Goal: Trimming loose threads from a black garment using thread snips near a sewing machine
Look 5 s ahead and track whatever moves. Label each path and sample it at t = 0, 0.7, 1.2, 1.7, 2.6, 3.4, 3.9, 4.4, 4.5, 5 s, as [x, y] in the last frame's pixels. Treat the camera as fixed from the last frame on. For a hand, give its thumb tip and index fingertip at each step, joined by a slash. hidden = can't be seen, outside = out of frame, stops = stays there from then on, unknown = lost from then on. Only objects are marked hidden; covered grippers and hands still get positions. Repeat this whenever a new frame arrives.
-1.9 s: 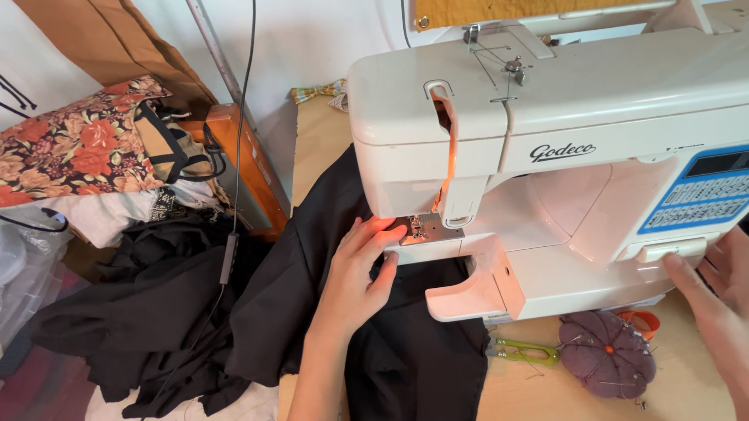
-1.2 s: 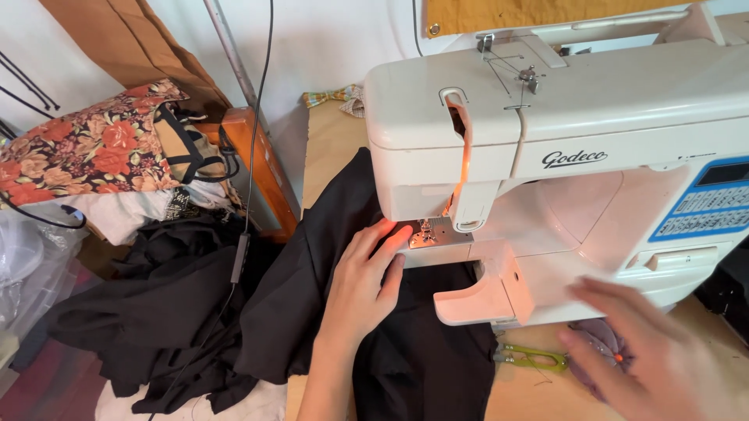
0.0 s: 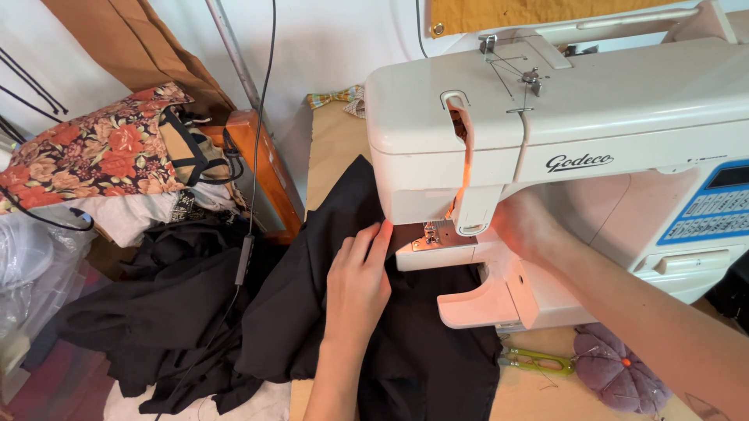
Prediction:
black garment: [369, 302] [371, 327] [372, 353] [370, 354] [378, 348] [365, 333] [366, 336] [376, 346] [376, 343] [374, 352]
green thread snips: [538, 360] [538, 360] [504, 357] [524, 351] [446, 297] [466, 308] [472, 309] [488, 301] [485, 302] [441, 310]
left hand: [367, 257]/[387, 225] [380, 297]/[378, 295] [416, 313]/[417, 280] [416, 302]/[425, 299] [416, 306]/[387, 293] [429, 339]/[420, 315] [418, 326]/[417, 316] [413, 313]/[424, 294] [410, 308]/[421, 281] [426, 323]/[438, 282]
right hand: [504, 176]/[479, 162] [500, 297]/[500, 306] [534, 380]/[520, 358] [539, 366]/[527, 351] [429, 284]/[420, 270] [432, 308]/[441, 328] [459, 295]/[459, 305] [464, 287]/[452, 259] [484, 297]/[464, 255] [445, 308]/[439, 328]

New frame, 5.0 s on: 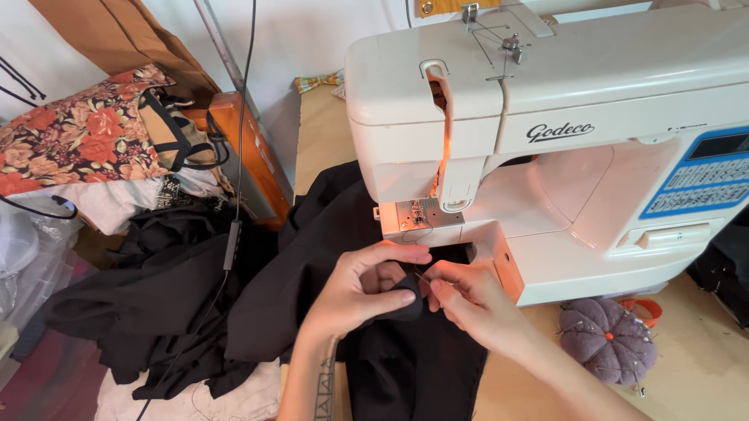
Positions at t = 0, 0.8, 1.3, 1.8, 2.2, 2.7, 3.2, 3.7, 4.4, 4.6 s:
black garment: [363, 325] [365, 328] [365, 329] [370, 324] [371, 327] [366, 328] [381, 322] [381, 325] [373, 320] [372, 321]
green thread snips: [429, 284] [431, 286] [432, 282] [456, 288] [461, 290] [461, 307] [468, 293] stops
left hand: [414, 296]/[425, 256] [422, 306]/[437, 261] [423, 307]/[437, 261] [412, 286]/[403, 233] [418, 288]/[411, 276] [398, 300]/[403, 290] [392, 264]/[390, 273] [402, 274]/[401, 279] [422, 280]/[420, 284] [408, 287]/[405, 282]
right hand: [433, 282]/[428, 302] [431, 281]/[438, 307] [432, 281]/[438, 309] [423, 301]/[415, 277] [439, 306]/[422, 301] [445, 315]/[444, 319] [443, 286]/[460, 283] [429, 281]/[430, 287] [430, 287]/[424, 280] [445, 288]/[436, 287]

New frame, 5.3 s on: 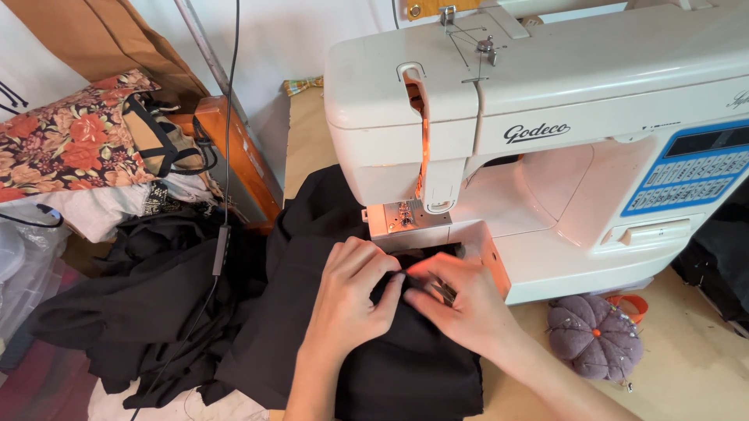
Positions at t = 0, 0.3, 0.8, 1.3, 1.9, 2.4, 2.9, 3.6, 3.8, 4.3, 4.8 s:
black garment: [363, 327] [366, 335] [370, 330] [370, 332] [376, 338] [371, 332] [370, 333] [369, 328] stops
green thread snips: [442, 290] [453, 321] [462, 276] [460, 278] [451, 289] [458, 276] [474, 265] [479, 282] [478, 284] [460, 279] [425, 286]
left hand: [396, 273]/[395, 277] [370, 270]/[381, 261] [404, 277]/[392, 269] [402, 278]/[401, 267] [393, 297]/[395, 293] [378, 299]/[369, 287] [408, 292]/[404, 271] [415, 274]/[413, 253] [406, 265]/[407, 261] [372, 241]/[378, 247] [389, 246]/[396, 261]
right hand: [407, 292]/[407, 282] [430, 322]/[441, 330] [425, 269]/[418, 246] [421, 269]/[419, 265] [420, 279]/[423, 285] [435, 265]/[436, 273] [451, 250]/[450, 258] [475, 238]/[470, 245] [471, 241]/[466, 249] [451, 252]/[418, 259] [421, 280]/[413, 298]

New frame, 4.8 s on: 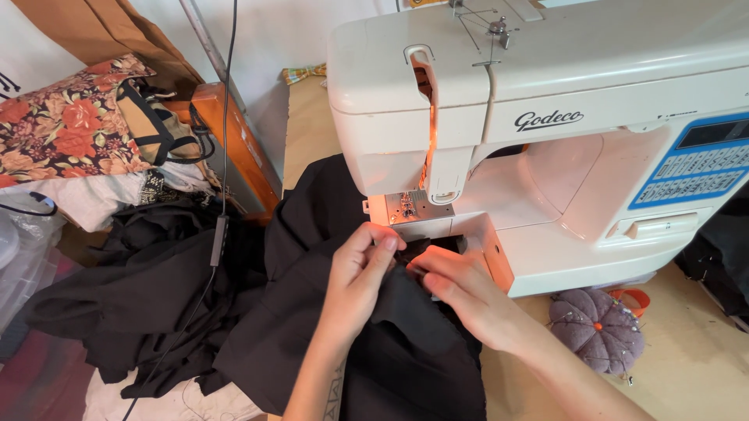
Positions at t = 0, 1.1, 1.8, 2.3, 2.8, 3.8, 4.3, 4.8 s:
green thread snips: [428, 278] [442, 294] [480, 267] [440, 286] [437, 293] [459, 357] [402, 374] [434, 356]
left hand: [392, 237]/[399, 252] [420, 252]/[416, 265] [349, 248]/[342, 219] [400, 286]/[391, 270] [377, 294]/[369, 275] [352, 259]/[360, 246] [361, 264]/[366, 244] [365, 268]/[367, 245]
right hand: [425, 272]/[416, 290] [428, 285]/[456, 303] [467, 264]/[455, 274] [412, 291]/[397, 256] [412, 303]/[404, 292] [443, 390]/[475, 364] [404, 381]/[391, 374] [420, 399]/[420, 378]

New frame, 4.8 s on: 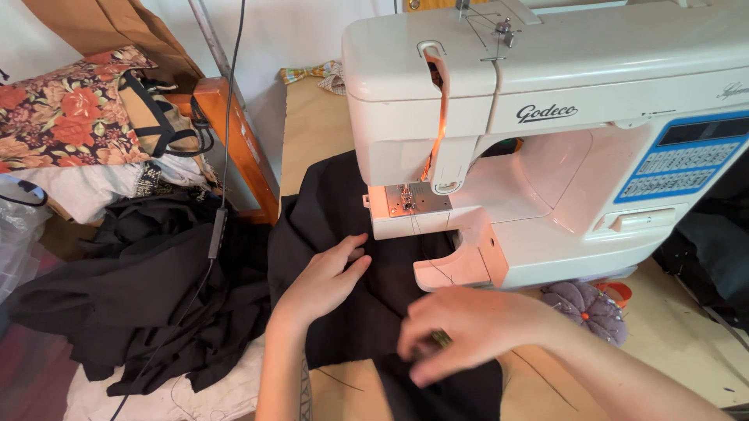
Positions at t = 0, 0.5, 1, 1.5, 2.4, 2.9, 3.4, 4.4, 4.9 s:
black garment: [374, 298] [377, 296] [384, 279] [387, 279] [391, 265] [389, 262] [388, 266] [389, 280] [393, 284]
green thread snips: [434, 340] [420, 260] [457, 243] [446, 251] [477, 231] [478, 229] [467, 234] [442, 260] [451, 255]
left hand: [366, 258]/[367, 237] [372, 355]/[383, 284] [365, 238]/[366, 237] [366, 225]/[369, 231] [331, 224]/[332, 204] [314, 216]/[319, 219] [306, 204]/[312, 211] [288, 204]/[305, 206] [403, 237]/[416, 239]
right hand: [421, 380]/[420, 363] [403, 257]/[412, 266] [419, 235]/[426, 231] [416, 254]/[411, 234] [454, 220]/[444, 220] [461, 215]/[452, 222] [451, 224]/[446, 234] [429, 250]/[432, 265] [409, 253]/[411, 262]

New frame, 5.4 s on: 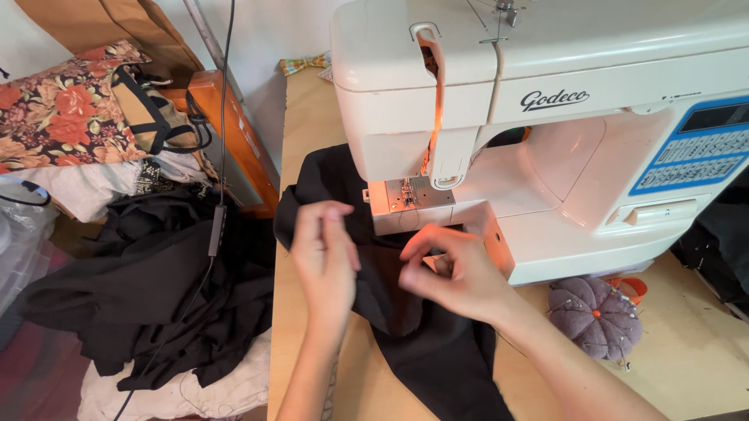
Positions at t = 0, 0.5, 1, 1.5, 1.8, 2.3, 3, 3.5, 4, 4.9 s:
black garment: [392, 287] [393, 281] [398, 288] [395, 279] [394, 280] [383, 285] [377, 273] [363, 267] stops
green thread snips: [442, 265] [446, 261] [457, 241] [454, 253] [454, 254] [454, 254] [468, 247] [461, 255] [460, 244] [459, 254]
left hand: [327, 215]/[347, 210] [263, 211]/[283, 209] [410, 254]/[407, 252] [338, 213]/[345, 244] [314, 207]/[319, 232] [420, 271]/[413, 261] [340, 233]/[334, 222] [412, 259]/[414, 243] [386, 241]/[390, 222] [390, 232]/[391, 242]
right hand: [400, 275]/[404, 258] [415, 270]/[422, 277] [413, 244]/[420, 254] [411, 260]/[419, 273] [413, 263]/[416, 274] [412, 261]/[413, 271] [430, 239]/[429, 249] [412, 253]/[416, 262] [418, 243]/[431, 265] [411, 255]/[417, 233]

